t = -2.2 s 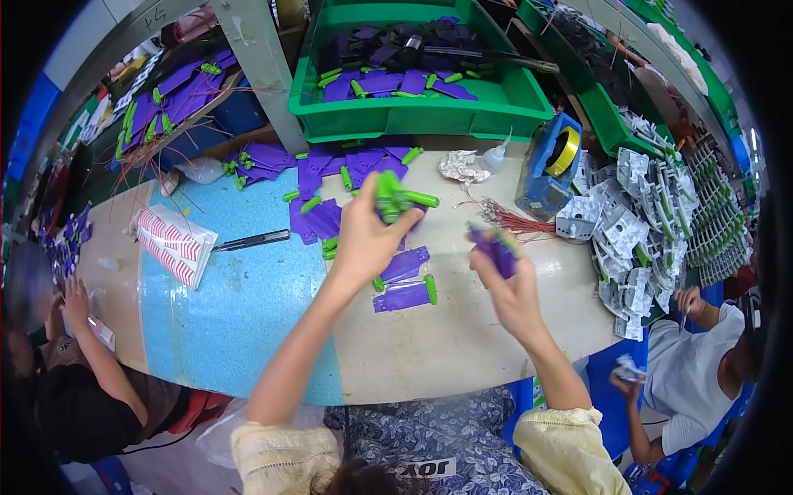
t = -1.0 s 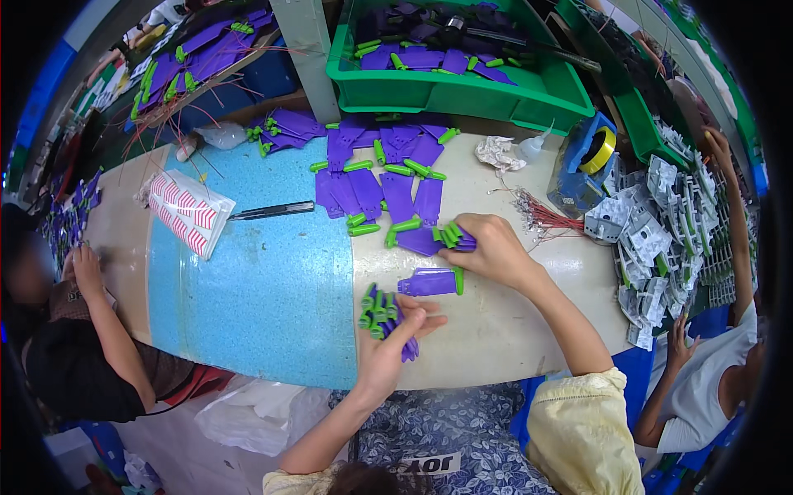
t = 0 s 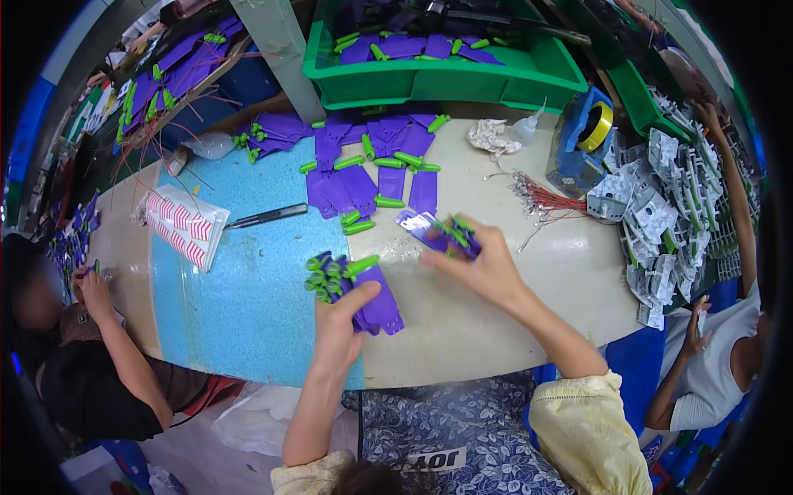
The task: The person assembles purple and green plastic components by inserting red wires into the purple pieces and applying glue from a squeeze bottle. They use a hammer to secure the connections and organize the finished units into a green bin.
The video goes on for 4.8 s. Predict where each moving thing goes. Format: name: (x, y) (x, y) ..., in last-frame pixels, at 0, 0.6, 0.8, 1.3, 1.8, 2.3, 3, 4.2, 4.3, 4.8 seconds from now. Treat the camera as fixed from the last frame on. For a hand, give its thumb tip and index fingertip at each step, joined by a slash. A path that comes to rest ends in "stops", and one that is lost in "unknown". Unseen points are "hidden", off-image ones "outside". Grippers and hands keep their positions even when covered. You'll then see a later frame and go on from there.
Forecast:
bunch of purple and green plastic wings: (353, 290) (391, 292) (423, 267) (462, 234) (404, 272) (459, 325) (454, 316) (445, 328) stops
small bunch of purple and green plastic wings: (454, 238) (472, 310) (506, 298) (562, 241) (507, 283) (557, 275) (577, 276) stops
bunch of purple and green plastic wings: hidden hidden hidden hidden hidden hidden hidden (363, 248) (374, 234) (384, 249)
left hand: (377, 288)/(376, 270) (431, 283)/(423, 259) (463, 266)/(457, 244) (436, 249)/(447, 217) (447, 280)/(441, 241) (470, 309)/(480, 306) (450, 294)/(508, 328) (386, 238)/(388, 226) (388, 226)/(402, 225) (390, 223)/(428, 232)
right hand: (422, 268)/(435, 244) (450, 321)/(455, 288) (476, 308)/(479, 270) (531, 247)/(532, 239) (472, 310)/(482, 273) (563, 283)/(571, 252) (581, 194)/(596, 179) (449, 157)/(464, 155) (441, 161)/(460, 160) (422, 290)/(449, 236)

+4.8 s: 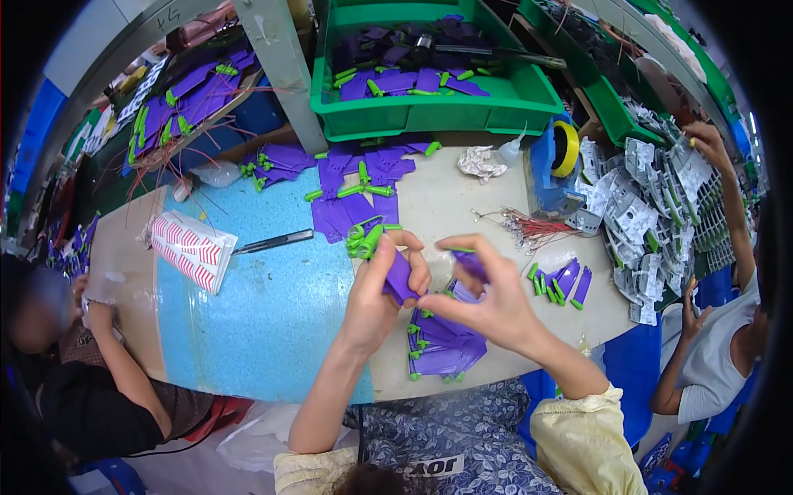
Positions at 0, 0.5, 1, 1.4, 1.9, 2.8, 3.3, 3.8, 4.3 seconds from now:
bunch of purple and green plastic wings: (389, 266) (380, 280) (336, 313) (342, 279) (320, 203) (337, 226) (354, 209) (350, 259) (363, 217)
small bunch of purple and green plastic wings: (470, 264) (461, 278) (420, 291) (390, 299) (433, 200) (405, 278) (450, 212) (415, 289) (452, 239)
left hand: (394, 242)/(427, 250) (380, 259)/(408, 269) (337, 286)/(355, 296) (342, 255)/(367, 254) (330, 209)/(311, 208) (370, 219)/(369, 218) (351, 217)/(349, 195) (385, 245)/(386, 250) (379, 232)/(373, 209)
right hand: (425, 301)/(445, 252) (430, 304)/(432, 260) (374, 223)/(388, 207) (390, 303)/(372, 272) (415, 213)/(428, 206) (397, 250)/(395, 225) (426, 222)/(430, 211) (404, 274)/(404, 247) (420, 251)/(430, 248)

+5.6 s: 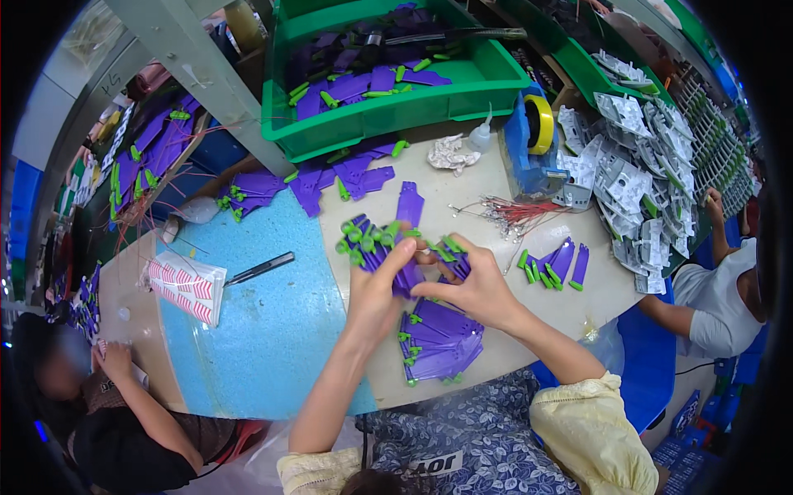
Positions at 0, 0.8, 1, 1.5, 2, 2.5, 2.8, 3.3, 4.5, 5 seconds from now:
bunch of purple and green plastic wings: (382, 250) (457, 279) (458, 271) (443, 292) hidden hidden hidden hidden hidden hidden
small bunch of purple and green plastic wings: (451, 257) (566, 249) (537, 249) (555, 249) stops
thin red wire with LED: hidden hidden hidden hidden (461, 204) (446, 222) (452, 211) (449, 210) (459, 208) (454, 212)
left hand: (404, 239)/(397, 221) (462, 260)/(473, 259) (460, 249)/(493, 257) (475, 363)/(445, 307) (446, 271)/(451, 258) (433, 251)/(436, 232) (439, 264)/(433, 223) (439, 262)/(432, 224) stops
right hand: (419, 289)/(433, 260) (564, 268)/(562, 238) (521, 251)/(515, 219) (460, 275)/(450, 257) (462, 205)/(464, 195) (457, 229)/(460, 225) (445, 241)/(448, 237) (444, 252)/(438, 247) (550, 189)/(550, 199) (453, 246)/(443, 237)

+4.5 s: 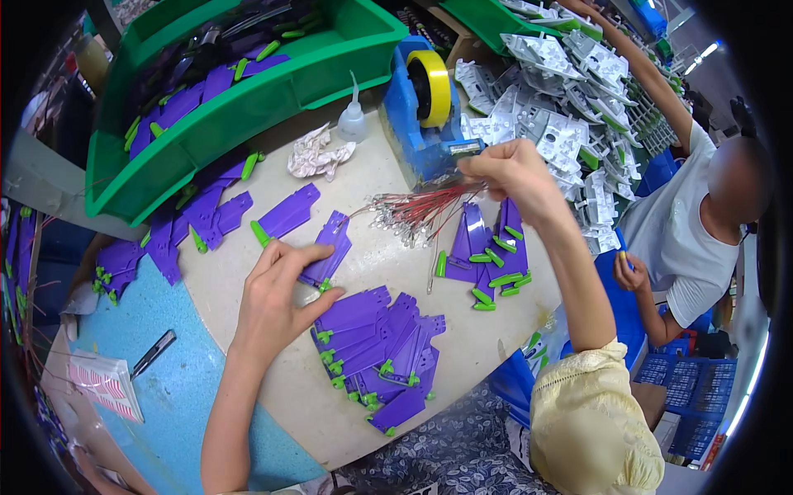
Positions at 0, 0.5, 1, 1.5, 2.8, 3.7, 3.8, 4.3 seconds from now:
purple plastic wing with green tip: (327, 250) (327, 249) (293, 232) stops
purple plastic wing with green tip: hidden hidden (355, 296) (336, 297) (334, 265) (325, 261) (330, 261) (334, 258)
thin red wire with LED: (344, 225) (338, 234) (308, 234) stops
thin red wire with LED: hidden hidden hidden (324, 289) (342, 253) (332, 248) (340, 246) (348, 236)
left hand: (334, 293)/(317, 253) (337, 290)/(323, 255) (330, 305)/(329, 283) (337, 318)/(316, 265) (339, 306)/(316, 297) (332, 307)/(316, 266) (339, 299)/(320, 239) (331, 291)/(330, 263)
right hand: (464, 170)/(466, 182) (350, 274)/(336, 263) (354, 209)/(346, 195) (338, 294)/(339, 288) (359, 235)/(357, 232) (444, 197)/(450, 209) (377, 277)/(365, 269) (430, 173)/(430, 176)

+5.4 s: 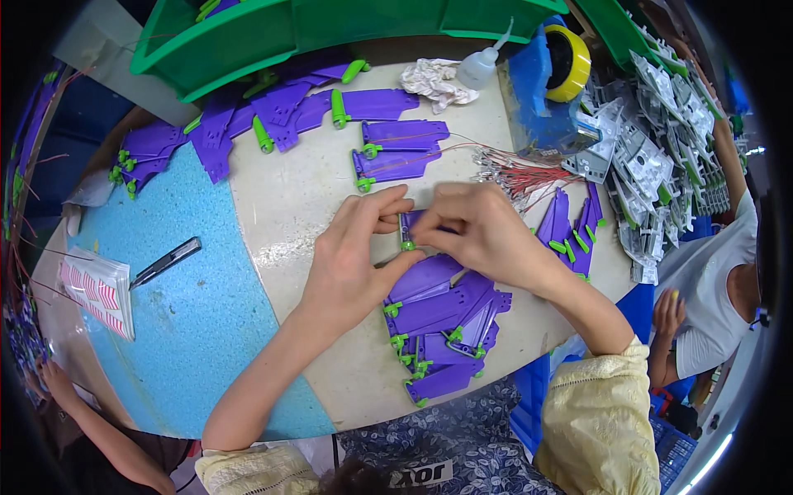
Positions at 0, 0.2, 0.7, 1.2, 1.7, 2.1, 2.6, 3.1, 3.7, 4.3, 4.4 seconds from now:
purple plastic wing with green tip: (404, 135) (404, 135) (404, 135) (404, 135) (404, 135) (404, 135) (434, 126) (405, 122) stops
purple plastic wing with green tip: (396, 163) (396, 163) (396, 163) (396, 163) (396, 163) (396, 163) (418, 151) (396, 140) stops
purple plastic wing with green tip: (419, 226) (420, 227) (438, 200) (440, 197) (434, 200) (437, 198) (428, 172) (410, 161) stops
purple plastic wing with green tip: hidden hidden (425, 275) (425, 275) (425, 275) (425, 275) (425, 275) (419, 233) (437, 229) (433, 227) (429, 226)
thin red wire with LED: (411, 231) (416, 236) (440, 198) (441, 192) (442, 188) (443, 191) (444, 177) (431, 171) stops
thin red wire with LED: hidden hidden hidden hidden hidden hidden (494, 153) (416, 228) (430, 239) (423, 238) (422, 236)
left hand: (416, 255)/(404, 188) (419, 254)/(409, 198) (423, 257)/(413, 235) (427, 252)/(402, 239) (426, 249)/(440, 164) (419, 248)/(426, 210) (404, 202)/(419, 130) (416, 260)/(416, 198) (429, 257)/(419, 198) stops
right hand: (432, 239)/(426, 233) (431, 243)/(423, 237) (456, 197)/(462, 186) (596, 138)/(591, 154) (474, 233)/(453, 219) (445, 233)/(429, 213) (507, 154)/(509, 149) (428, 233)/(432, 224) (437, 240)/(438, 228) (439, 246)/(425, 238) (434, 242)/(423, 235)

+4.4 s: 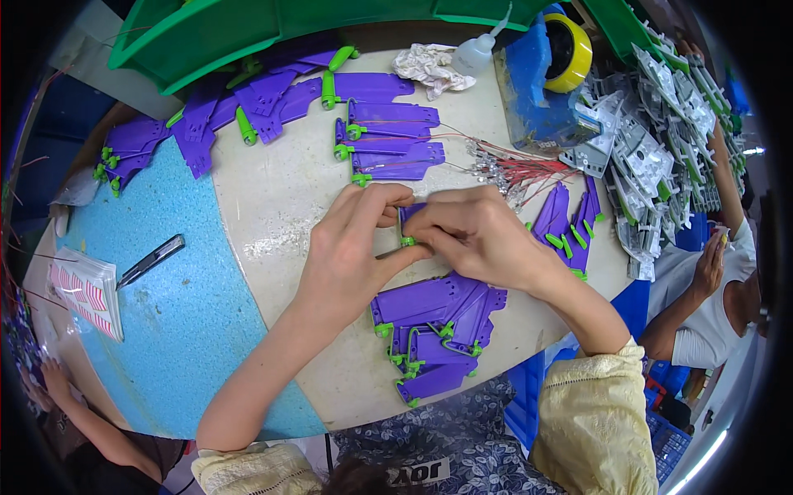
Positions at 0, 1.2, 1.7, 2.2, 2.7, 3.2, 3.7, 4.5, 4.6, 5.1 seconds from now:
purple plastic wing with green tip: (419, 220) (429, 197) (430, 197) (430, 197) (403, 162) stops
purple plastic wing with green tip: (415, 301) (415, 301) (415, 301) (415, 301) (408, 234) (428, 212) (426, 214) (424, 214) (421, 214) (440, 196)
thin red wire with LED: (411, 231) (446, 187) (448, 187) (446, 187) (427, 158) stops
thin red wire with LED: hidden hidden hidden hidden hidden (428, 216) (414, 225) (415, 228) (413, 228) (448, 191)
left hand: (420, 250)/(406, 195) (422, 252)/(409, 228) (420, 250)/(427, 190) (412, 244)/(419, 213) (387, 262)/(409, 232) (410, 238)/(417, 182) (421, 246)/(411, 180) (422, 246)/(411, 186) (422, 245)/(410, 186) (423, 252)/(409, 225)
right hand: (425, 237)/(412, 229) (586, 115)/(589, 116) (533, 206)/(524, 212) (459, 216)/(451, 198) (513, 162)/(518, 148) (446, 220)/(450, 216) (436, 219)/(435, 212) (429, 234)/(418, 227) (429, 228)/(420, 223) (461, 178)/(471, 168)

